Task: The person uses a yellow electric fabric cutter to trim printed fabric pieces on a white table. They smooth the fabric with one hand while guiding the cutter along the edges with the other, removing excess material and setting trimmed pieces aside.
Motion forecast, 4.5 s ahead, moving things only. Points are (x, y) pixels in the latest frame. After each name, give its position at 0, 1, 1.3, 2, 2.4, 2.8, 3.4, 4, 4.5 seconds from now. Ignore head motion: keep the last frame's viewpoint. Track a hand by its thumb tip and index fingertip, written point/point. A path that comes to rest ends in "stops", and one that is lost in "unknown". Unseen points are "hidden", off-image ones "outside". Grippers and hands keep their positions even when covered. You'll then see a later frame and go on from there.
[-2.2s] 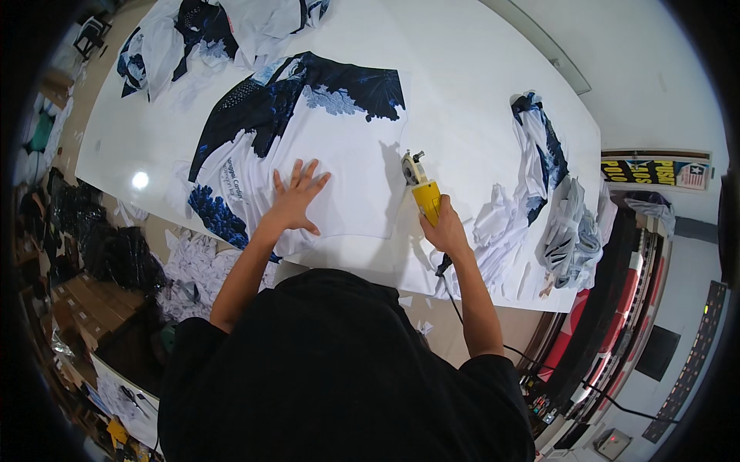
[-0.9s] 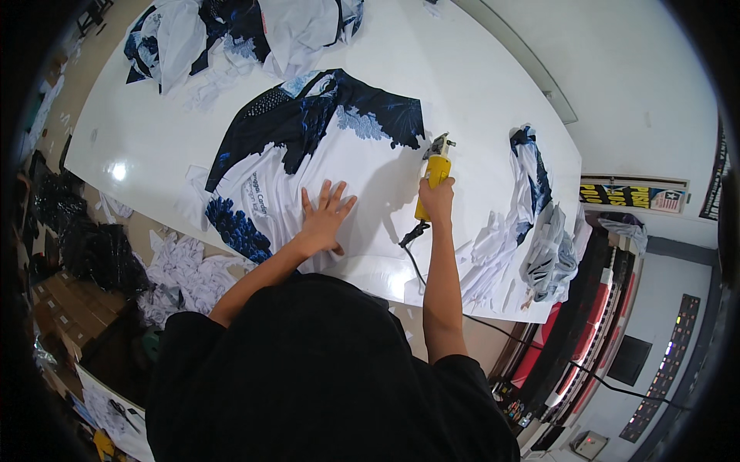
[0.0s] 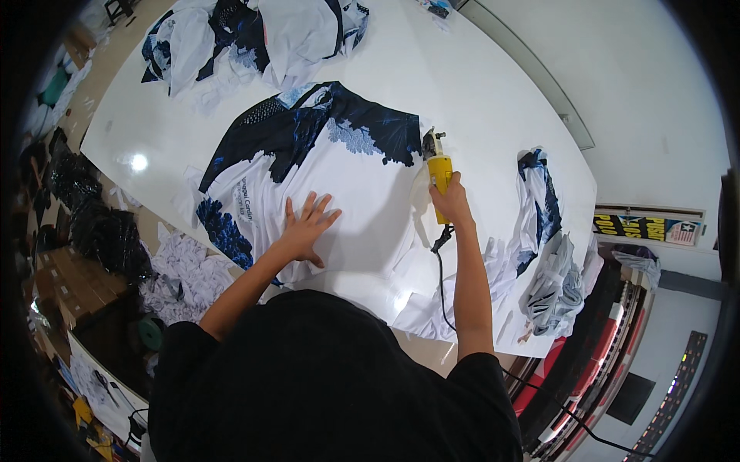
yellow electric fabric cutter: (439, 172) (443, 162) (447, 260) (449, 340) (471, 354) (493, 346) (508, 308) (511, 293) (514, 300)
white and navy fabric panel with coral print: (312, 181) (312, 181) (316, 181) (325, 12) (316, 18) stops
white fabric sheet with blue print and dotted stripes: (538, 206) (538, 206) (538, 206) (538, 206) (538, 206) (538, 206) (531, 208) (479, 158) (464, 182)
bunch of white fabric scraps: (491, 277) (491, 277) (491, 277) (491, 277) (491, 277) (496, 296) (420, 316) stops
left hand: (318, 269)/(338, 212) (327, 236)/(330, 194) (326, 211)/(317, 184) (334, 32)/(322, 2) (396, 277)/(416, 250) (467, 276)/(478, 267) (492, 257)/(494, 247) (452, 175)/(461, 157) (411, 263)/(398, 248)
right hand: (432, 186)/(449, 181) (442, 171)/(455, 166) (450, 256)/(458, 256) (436, 337)/(442, 334) (453, 349)/(457, 348) (474, 343)/(473, 345) (492, 308)/(489, 312) (501, 290)/(495, 299) (439, 250)/(450, 236)

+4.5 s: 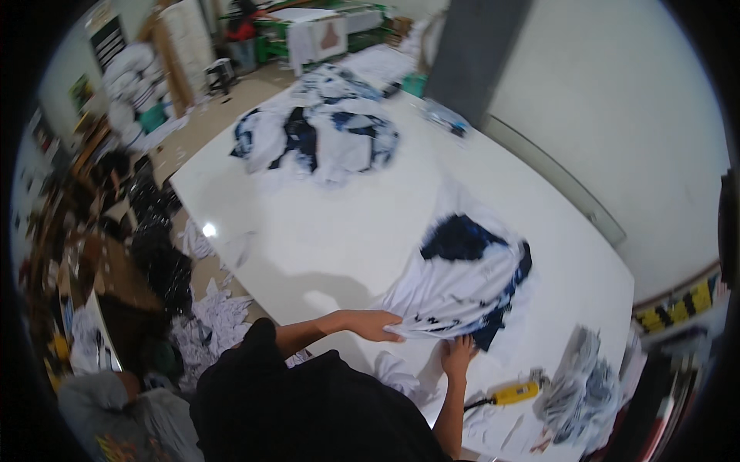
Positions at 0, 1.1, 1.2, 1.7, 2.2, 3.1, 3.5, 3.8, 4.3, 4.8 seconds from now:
yellow electric fabric cutter: (517, 393) (517, 393) (517, 393) (517, 393) (517, 393) (518, 389) (522, 399) (522, 370) (526, 373) (518, 383)
white fabric sheet with blue print and dotted stripes: (465, 277) (413, 250) (444, 189) (452, 227) (455, 244) (468, 274) (448, 271) (429, 265) (431, 277) (423, 282)
left hand: (399, 339)/(392, 328) (287, 126)/(293, 113) (302, 46)/(306, 29) (252, 158)/(264, 134) (306, 264)/(310, 256) (317, 302)/(311, 253) (282, 314)/(273, 266) (292, 283)/(278, 257) (426, 181)/(419, 169) (390, 222)/(391, 201)
right hand: (444, 345)/(456, 333) (616, 246)/(618, 251) (688, 233)/(686, 228) (627, 388)/(627, 376) (523, 377)/(524, 376) (517, 379)/(513, 387) (513, 397)/(512, 406) (507, 375)/(508, 378) (517, 383)/(520, 387) (510, 392)/(514, 397)

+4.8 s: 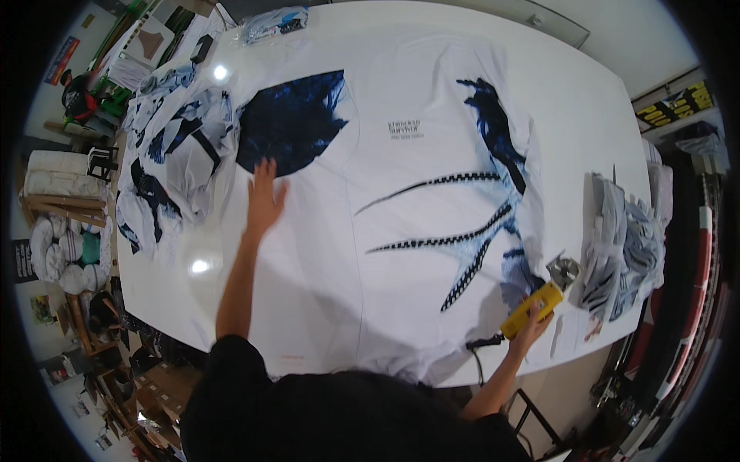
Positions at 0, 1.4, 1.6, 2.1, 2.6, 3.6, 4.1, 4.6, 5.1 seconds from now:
yellow electric fabric cutter: (539, 304) (377, 410) (374, 401) (372, 399) (366, 381) (349, 305) (336, 235) (344, 222) (451, 319)
white fabric sheet with blue print and dotted stripes: (376, 208) (400, 211) (400, 211) (400, 211) (400, 211) (400, 211) (400, 211) (392, 202) (392, 196)
left hand: (285, 186)/(271, 163) (310, 352)/(289, 304) stops
right hand: (535, 305)/(543, 300) (382, 411)/(402, 406) (380, 399)/(399, 395) (382, 395)/(401, 390) (382, 377)/(401, 372) (377, 300)/(398, 291) (369, 234)/(393, 222) (375, 224)/(403, 209) (462, 310)/(474, 303)

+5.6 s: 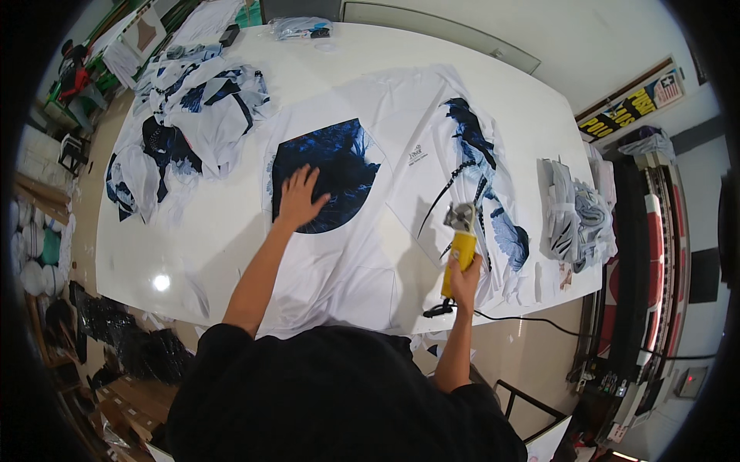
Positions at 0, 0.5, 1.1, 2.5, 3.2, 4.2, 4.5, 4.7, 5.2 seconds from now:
yellow electric fabric cutter: (460, 252) (472, 259) (426, 282) (398, 243) (406, 213) (395, 177) (387, 164) (382, 158) (361, 132)
white fabric sheet with blue print and dotted stripes: (399, 191) (401, 192) (415, 199) (444, 162) stops
left hand: (327, 197)/(313, 170) (310, 204)/(285, 183) (351, 271)/(353, 259) (344, 265)/(342, 255) (343, 263)/(340, 255) (353, 241)/(338, 221) (353, 243)/(338, 223) (353, 243)/(339, 223) (355, 249)/(342, 231)
right hand: (456, 257)/(469, 254) (468, 262)/(472, 263) (416, 290)/(435, 291) (386, 255)/(407, 252) (400, 231)/(417, 218) (397, 194)/(408, 176) (391, 181)/(402, 165) (387, 174)/(397, 158) (363, 146)/(374, 129)

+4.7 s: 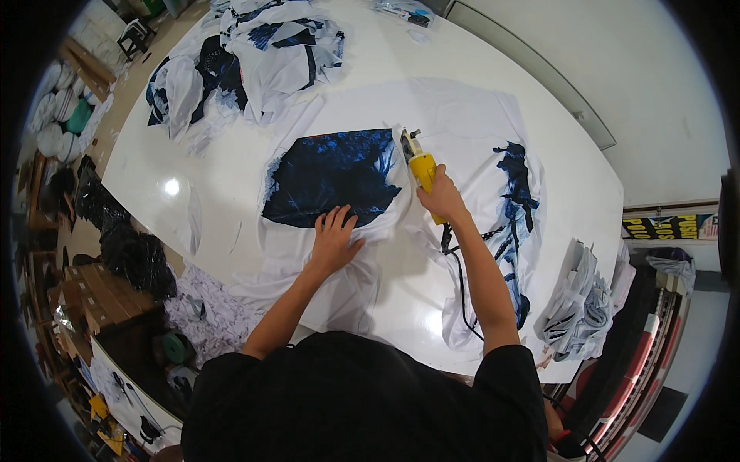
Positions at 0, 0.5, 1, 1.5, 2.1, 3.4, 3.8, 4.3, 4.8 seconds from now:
yellow electric fabric cutter: (423, 171) (413, 136) (444, 119) (548, 253) (528, 286) (543, 312) (524, 313) (474, 289) (458, 326)
white fabric sheet with blue print and dotted stripes: (480, 206) (480, 206) (480, 206) (486, 222) (444, 164) (435, 235) (430, 142) (428, 157) (423, 176)
white fabric piece with navy sleeve print: (330, 193) (329, 194) (284, 206) (279, 191) stops
left hand: (361, 243)/(355, 217) (360, 249)/(355, 227) (282, 229)/(261, 209) (449, 234)/(449, 195) (420, 191)/(425, 148) (472, 189)/(481, 159) (414, 131)/(410, 100) (405, 254)/(407, 204) (384, 274)/(380, 220)
right hand: (421, 189)/(438, 177) (410, 151)/(426, 138) (440, 119)/(446, 126) (545, 250)/(545, 250) (525, 287)/(526, 288) (543, 311)/(542, 310) (521, 314)/(523, 312) (468, 296)/(471, 294) (453, 328)/(456, 328)

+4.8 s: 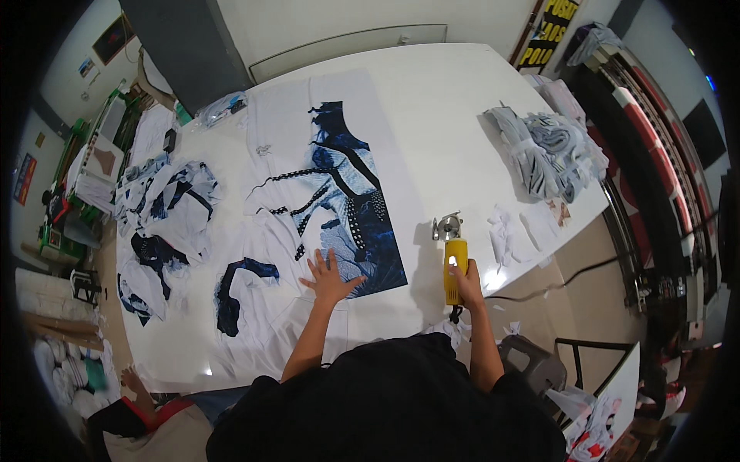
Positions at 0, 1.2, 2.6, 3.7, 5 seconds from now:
yellow electric fabric cutter: (456, 260) (427, 309) (430, 324) stops
left hand: (366, 280)/(329, 250) (369, 293)/(351, 243) (234, 417)/outside (373, 361)/(385, 344) (331, 251)/(318, 225)
right hand: (452, 266)/(458, 263) (425, 329)/(440, 320) (422, 339)/(436, 328) (416, 336)/(428, 324) (417, 336)/(426, 323)

